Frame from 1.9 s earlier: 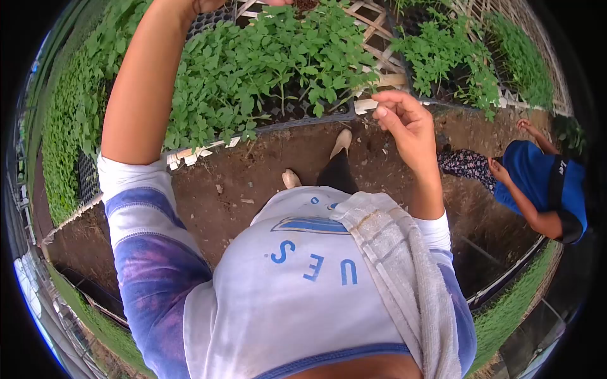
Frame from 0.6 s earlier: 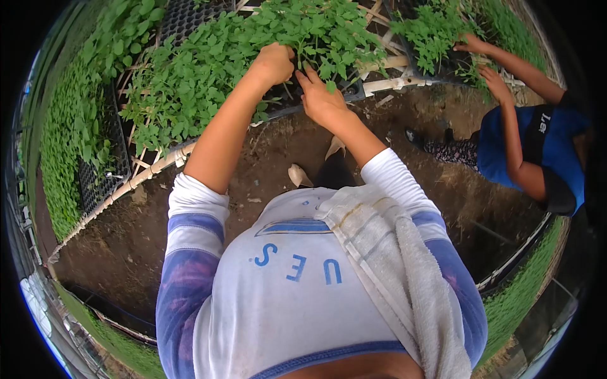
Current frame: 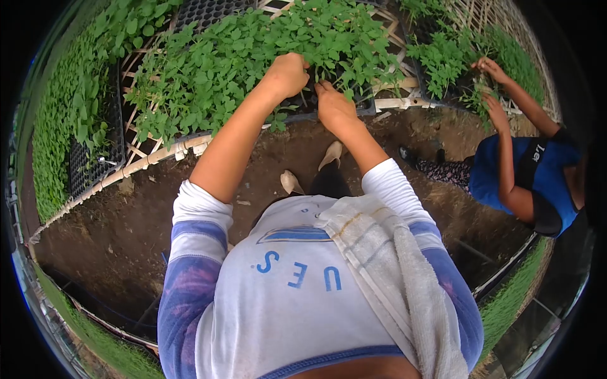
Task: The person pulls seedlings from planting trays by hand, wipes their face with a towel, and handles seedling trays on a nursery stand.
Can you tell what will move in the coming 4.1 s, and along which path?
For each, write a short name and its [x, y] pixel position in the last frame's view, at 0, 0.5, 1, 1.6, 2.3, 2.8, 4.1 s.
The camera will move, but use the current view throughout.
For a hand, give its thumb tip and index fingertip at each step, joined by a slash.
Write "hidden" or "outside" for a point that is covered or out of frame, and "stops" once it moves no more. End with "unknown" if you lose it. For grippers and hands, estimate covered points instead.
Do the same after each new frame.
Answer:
left hand: [304, 75]/[302, 67] [301, 76]/[300, 67] [303, 74]/[302, 66] [301, 80]/[301, 73] [303, 77]/[306, 68] [391, 20]/[386, 16] [449, 25]/[448, 23]
right hand: [326, 98]/[320, 85] [324, 90]/[318, 80] [321, 90]/[318, 80] [321, 94]/[314, 79] [324, 97]/[319, 85] [402, 88]/[400, 80] [466, 51]/[471, 42]

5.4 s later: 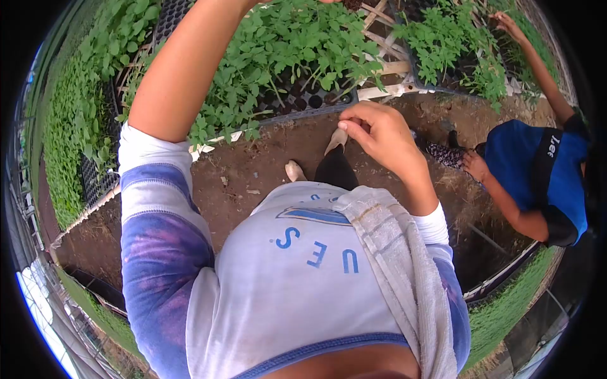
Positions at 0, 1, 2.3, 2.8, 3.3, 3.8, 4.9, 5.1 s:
green seedling with soil plug: [349, 4] [278, 79] hidden hidden hidden hidden hidden hidden
green seedling with soil plug: hidden hidden hidden hidden [485, 81] [495, 66] [285, 72] [287, 78]
left hand: outside [265, 100]/[269, 87] [383, 72]/[385, 61] [483, 63]/[486, 65] [470, 73]/[473, 75] [485, 63]/[484, 63] [287, 96]/[286, 96] [293, 96]/[293, 96]
right hand: [332, 134]/[336, 128] [293, 111]/[282, 100] [442, 102]/[441, 111] [472, 97]/[481, 88] [470, 108]/[483, 100] [474, 99]/[484, 91] [326, 131]/[323, 124] [326, 130]/[322, 122]

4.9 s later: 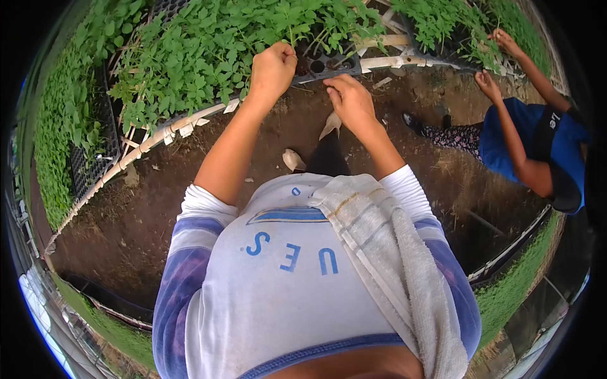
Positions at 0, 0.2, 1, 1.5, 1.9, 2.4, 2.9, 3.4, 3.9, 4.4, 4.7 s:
black tray densely filled with leafy seedlings: [232, 52] [232, 52] [240, 51] [235, 45] [237, 44] [230, 37] stops
left hand: [291, 55]/[290, 56] [298, 53]/[298, 53] [284, 105]/[284, 104] [243, 82]/[248, 83] [244, 97]/[248, 94] [250, 109]/[252, 105] [258, 116]/[260, 111] [260, 117]/[263, 112] [278, 119]/[280, 115] [353, 92]/[357, 92] [379, 74]/[380, 75]
right hand: [331, 90]/[328, 83] [331, 88]/[327, 81] [325, 83]/[316, 68] [322, 66]/[310, 57] [299, 74]/[295, 57] [286, 55]/[295, 33] [291, 69]/[283, 50] [279, 57]/[292, 44] [311, 78]/[316, 60] [436, 70]/[435, 74] [440, 48]/[436, 54]

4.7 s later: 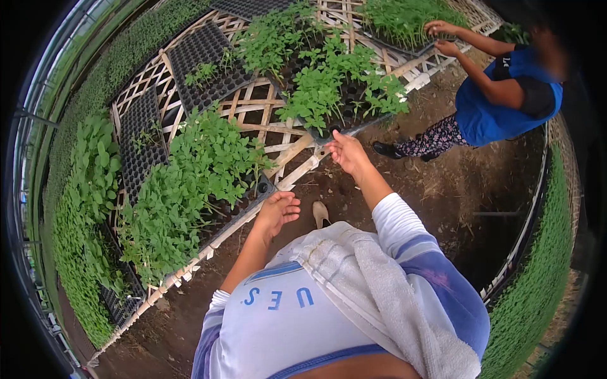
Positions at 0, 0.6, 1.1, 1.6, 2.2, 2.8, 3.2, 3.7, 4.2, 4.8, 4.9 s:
long-stemmed seedling with soil plug: hidden hidden [292, 67] [293, 66] [287, 66] [291, 59] [252, 57] [172, 251] [199, 208] [217, 204] [216, 205]
left hand: [290, 198]/[292, 196] [291, 99]/[293, 98] [292, 85]/[295, 80] [300, 86]/[298, 84] [294, 90]/[294, 84] [298, 76]/[296, 77] [266, 90]/[266, 89] [195, 266]/[196, 264] [218, 220]/[217, 219] [226, 227]/[227, 218] [227, 229]/[229, 220]
right hand: [333, 132]/[335, 138] [358, 141]/[356, 145] [390, 168]/[387, 168] [375, 162]/[372, 162] [371, 163]/[369, 163] [367, 167]/[365, 168] [335, 175]/[334, 175] [273, 227]/[272, 226] [267, 228]/[265, 223] [245, 227]/[235, 219] [243, 226]/[233, 218]

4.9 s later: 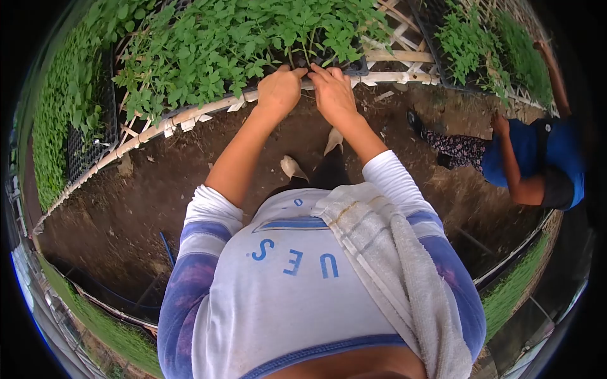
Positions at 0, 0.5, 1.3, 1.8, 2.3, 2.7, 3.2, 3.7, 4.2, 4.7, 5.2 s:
black tray densely filled with leafy seedlings: [245, 47] [245, 47] [245, 47] [245, 47] [245, 46] [238, 40] [244, 32] stops
left hand: [297, 79]/[303, 70] [290, 94]/[293, 89] [256, 81]/[261, 81] [248, 92]/[254, 89] [232, 92]/[238, 89] [221, 80]/[227, 79] [234, 89]/[234, 90] [255, 127]/[255, 123] [246, 140]/[246, 135] [258, 145]/[259, 141] [263, 143]/[264, 139]
right hand: [318, 86]/[312, 71] [319, 85]/[312, 71] [308, 72]/[304, 60] [304, 82]/[306, 60] [270, 92]/[262, 75] [267, 81]/[256, 63] [282, 100]/[274, 83] [273, 103]/[271, 85] [343, 72]/[347, 52] [345, 50]/[344, 41] [344, 66]/[343, 52]

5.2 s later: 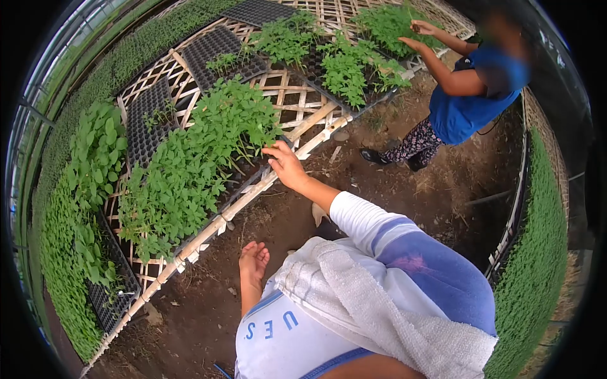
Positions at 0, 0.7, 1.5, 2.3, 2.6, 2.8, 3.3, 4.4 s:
left hand: [255, 245]/[254, 242] [216, 270]/[198, 254] [310, 359]/[309, 359] outside outside outside outside outside
right hand: [272, 160]/[266, 151] [204, 243]/[201, 260] [198, 359]/[199, 350] [161, 335]/[161, 331] [150, 370]/[149, 365] outside [143, 376]/[144, 373] outside

